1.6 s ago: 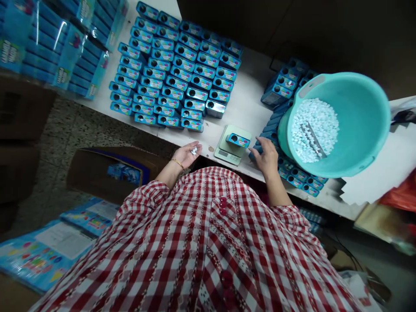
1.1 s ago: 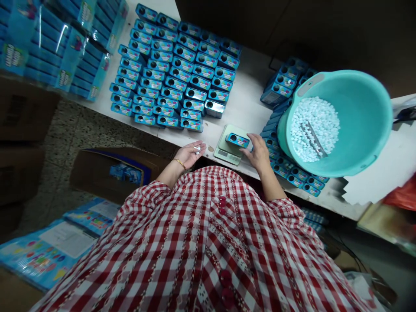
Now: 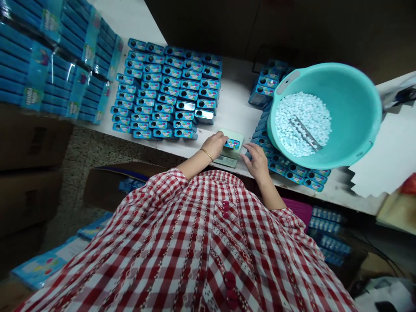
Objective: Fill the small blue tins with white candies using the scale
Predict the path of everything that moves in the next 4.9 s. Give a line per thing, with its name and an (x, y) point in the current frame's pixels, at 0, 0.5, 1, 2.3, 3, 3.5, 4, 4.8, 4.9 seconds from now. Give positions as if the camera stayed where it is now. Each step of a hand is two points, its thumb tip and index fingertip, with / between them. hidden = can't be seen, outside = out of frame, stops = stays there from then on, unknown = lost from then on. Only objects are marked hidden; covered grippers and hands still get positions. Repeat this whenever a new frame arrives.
small blue tin: (231, 143) (231, 143) (231, 143) (231, 143) (222, 137) (202, 121) stops
small blue tin: hidden hidden hidden hidden hidden hidden (243, 107) (229, 140) (229, 140)
left hand: (224, 144)/(229, 145) (206, 139)/(205, 138) (220, 145)/(226, 146) (212, 140)/(216, 135) (174, 154)/(175, 152) (178, 154)/(180, 153) (183, 158)/(185, 156) (197, 154)/(199, 151) (197, 154)/(199, 152)
right hand: (241, 154)/(242, 145) (244, 150)/(244, 143) (244, 150)/(243, 144) (247, 151)/(246, 145) (226, 141)/(226, 134) (216, 117)/(215, 108) (246, 111)/(245, 110) (284, 133)/(293, 120) (283, 136)/(290, 122)

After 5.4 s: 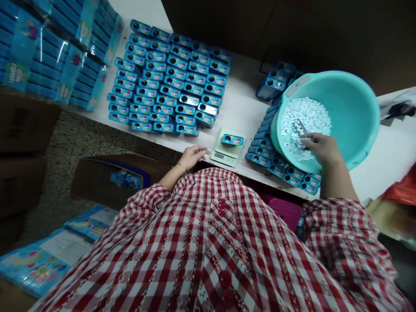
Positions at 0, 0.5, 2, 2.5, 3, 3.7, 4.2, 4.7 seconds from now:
small blue tin: (232, 140) (232, 140) (232, 140) (232, 140) (229, 140) (204, 126) stops
small blue tin: hidden hidden hidden hidden hidden (263, 90) (233, 128) (231, 139)
handful of white candies: hidden hidden (195, 156) (201, 155) (183, 157) (176, 159) (181, 156) (195, 162)
right hand: (298, 139)/(298, 139) (222, 158)/(216, 158) (238, 139)/(236, 138) (233, 139)/(230, 136) (232, 144)/(233, 135) (267, 86)/(268, 84) (237, 131)/(233, 130) (201, 163)/(197, 160)

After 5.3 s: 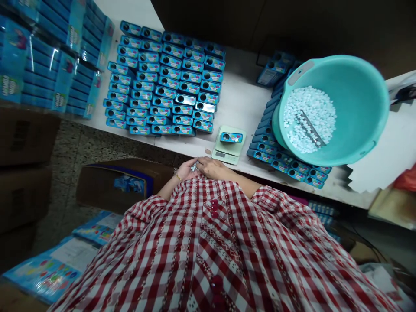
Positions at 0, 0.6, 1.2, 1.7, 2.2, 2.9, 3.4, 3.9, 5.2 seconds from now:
small blue tin: (231, 137) (231, 137) (229, 136) (211, 142) (200, 133) stops
small blue tin: hidden hidden hidden hidden hidden hidden (270, 56) (260, 84) (232, 139)
teal plastic basin of white candies: (332, 110) (332, 110) (332, 110) (332, 110) (332, 110) (201, 85) (147, 81) stops
handful of white candies: (194, 166) (196, 162) (210, 153) (184, 160) (185, 159) (180, 158) (170, 161) (188, 169) (191, 178)
left hand: (197, 160)/(204, 156) (199, 155)/(202, 156) (211, 146)/(216, 148) (184, 152)/(186, 153) (186, 151)/(187, 150) (180, 152)/(181, 152) (172, 155)/(173, 154) (188, 163)/(190, 162) (194, 169)/(201, 166)
right hand: (201, 169)/(197, 168) (240, 140)/(238, 138) (230, 142)/(228, 135) (215, 146)/(214, 137) (270, 144)/(277, 132) (224, 135)/(221, 141) (205, 108)/(203, 98) (269, 85)/(265, 86) (196, 180)/(195, 180)

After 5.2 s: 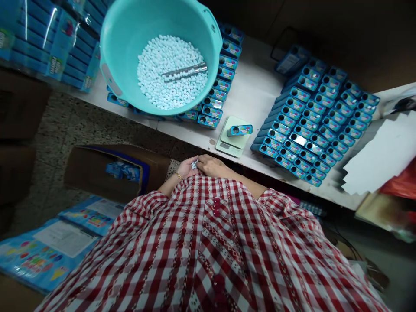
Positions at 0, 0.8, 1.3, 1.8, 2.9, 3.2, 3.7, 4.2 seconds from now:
small blue tin: (240, 130) (242, 124) (251, 52) stops
small blue tin: (291, 61) (291, 61) (291, 61) (287, 60) (241, 128) stops
handful of white candies: (194, 166) (207, 157) (198, 156) (202, 152) (201, 154) (211, 158) (221, 144) (233, 130)
left hand: (198, 157)/(205, 155) (205, 149)/(209, 146) (197, 150)/(200, 146) (200, 146)/(203, 143) (203, 149)/(205, 143) (215, 153)/(218, 145) (219, 165)/(217, 160) (236, 134)/(237, 124)
right hand: (200, 168)/(198, 168) (247, 126)/(243, 117) (256, 53)/(259, 49) (290, 64)/(293, 58) (262, 120)/(259, 116) (220, 156)/(214, 153) (215, 165)/(212, 164) (237, 131)/(234, 132)

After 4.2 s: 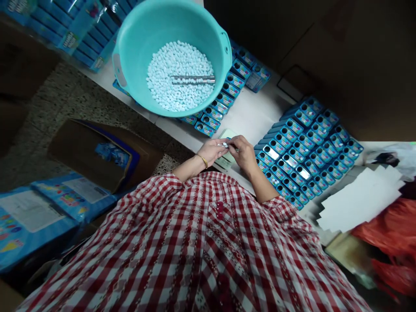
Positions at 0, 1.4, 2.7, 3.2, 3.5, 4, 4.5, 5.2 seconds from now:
small blue tin: (233, 143) (232, 144) (232, 143) (232, 144) (230, 142) (230, 143) (252, 88) (254, 87)
handful of white candies: (224, 144) (197, 155) (216, 146) (191, 150) (191, 148) (192, 146) (186, 143) (190, 146)
left hand: (227, 149)/(230, 140) (199, 147)/(204, 144) (217, 143)/(219, 138) (190, 147)/(192, 141) (190, 145)/(192, 139) (191, 143)/(192, 137) (185, 141)/(186, 133) (190, 143)/(193, 137)
right hand: (228, 146)/(225, 146) (237, 151)/(230, 148) (231, 143)/(228, 142) (241, 144)/(235, 142) (234, 147)/(226, 144) (233, 151)/(230, 139) (257, 91)/(259, 82) (250, 172)/(248, 170)

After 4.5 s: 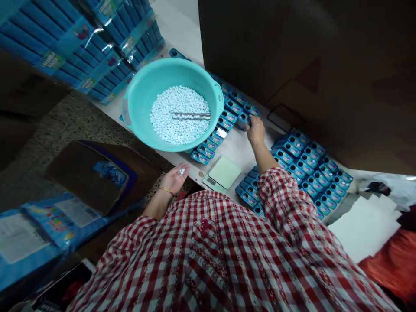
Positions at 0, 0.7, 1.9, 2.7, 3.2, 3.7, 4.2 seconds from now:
small blue tin: hidden (242, 193) (226, 177) (214, 180) (221, 181) (222, 181) (227, 176)
handful of white candies: (182, 171) (186, 174) (190, 177) (201, 177) (211, 178) (209, 178) (197, 178)
left hand: (181, 169)/(182, 162) (186, 171)/(188, 165) (195, 179)/(196, 176) (199, 168)/(205, 170) (209, 168)/(213, 171) (210, 169)/(214, 171) (197, 170)/(202, 171)
right hand: (249, 124)/(250, 117) (244, 201)/(242, 198) (244, 196)/(242, 192) (218, 187)/(218, 173) (223, 189)/(218, 178) (226, 187)/(223, 177) (227, 181)/(232, 171)

